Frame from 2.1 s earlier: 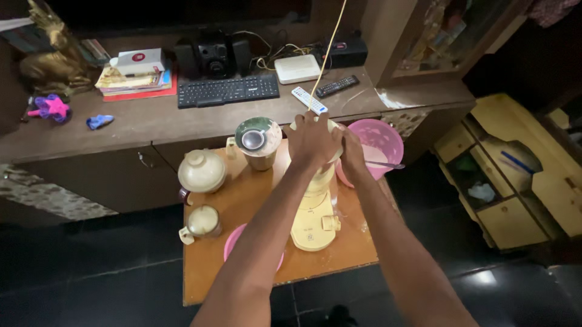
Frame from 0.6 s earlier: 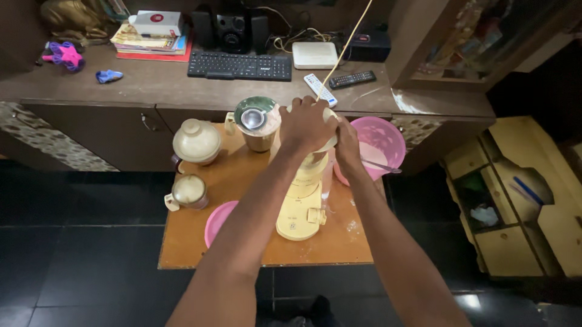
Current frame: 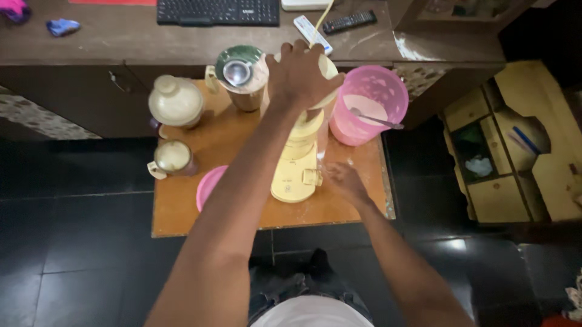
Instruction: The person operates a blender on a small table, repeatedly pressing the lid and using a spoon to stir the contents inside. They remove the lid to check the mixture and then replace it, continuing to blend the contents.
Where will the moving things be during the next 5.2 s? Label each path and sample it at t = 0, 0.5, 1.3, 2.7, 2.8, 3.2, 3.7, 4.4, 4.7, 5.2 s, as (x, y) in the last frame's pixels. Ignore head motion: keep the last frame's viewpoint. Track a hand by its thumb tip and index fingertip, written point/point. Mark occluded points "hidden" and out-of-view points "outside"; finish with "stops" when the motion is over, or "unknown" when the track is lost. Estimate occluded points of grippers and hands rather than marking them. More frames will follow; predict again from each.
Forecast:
left hand: (342, 80)/(319, 49) (340, 82)/(320, 50) (342, 84)/(319, 52) (313, 47)/(305, 30) (296, 55)/(285, 37) (309, 110)/(285, 102) (296, 96)/(292, 100) (296, 97)/(297, 99) (298, 98)/(298, 99) (317, 106)/(276, 56)
right hand: (325, 174)/(327, 168) (320, 178)/(318, 171) (316, 181)/(322, 174) (332, 76)/(325, 64) (333, 74)/(325, 63) (335, 70)/(322, 55) (332, 70)/(316, 57) (332, 69)/(318, 63) (332, 66)/(318, 55) (304, 185)/(316, 156)

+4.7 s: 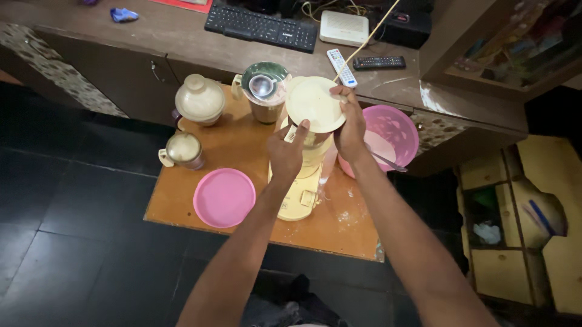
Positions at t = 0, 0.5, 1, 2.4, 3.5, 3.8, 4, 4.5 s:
left hand: (306, 121)/(307, 122) (322, 133)/(292, 80) (337, 139)/(344, 84) (312, 130)/(310, 147) (322, 140)/(316, 138) (328, 139)/(325, 136) (329, 140)/(327, 137) (335, 141)/(331, 135)
right hand: (345, 100)/(335, 86) (298, 206)/(316, 180) (298, 212)/(313, 180) (298, 217)/(312, 177) (297, 217)/(312, 177) (299, 216)/(312, 181) (299, 212)/(305, 191) (298, 214)/(305, 192)

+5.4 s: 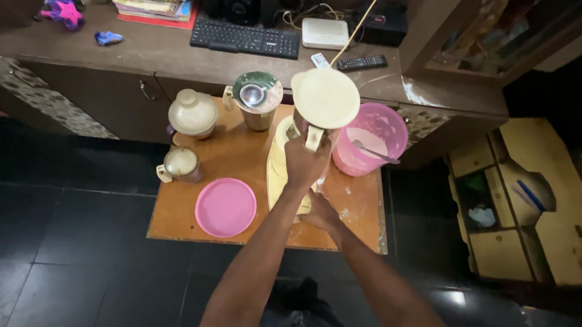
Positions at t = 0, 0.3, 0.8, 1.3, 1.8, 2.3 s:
steel blender jar with cream lid and handle: (324, 105) (318, 120) (289, 135) (337, 180) (355, 202) (349, 204)
left hand: (327, 136)/(325, 130) (321, 152)/(318, 149) (289, 168)/(283, 156) (325, 210)/(323, 208) (345, 228)/(343, 227) (342, 231)/(343, 226)
right hand: (298, 218)/(305, 182) (301, 207)/(303, 179) (281, 225)/(288, 190) (344, 207)/(344, 195) (365, 204)/(362, 199) (359, 203)/(352, 199)

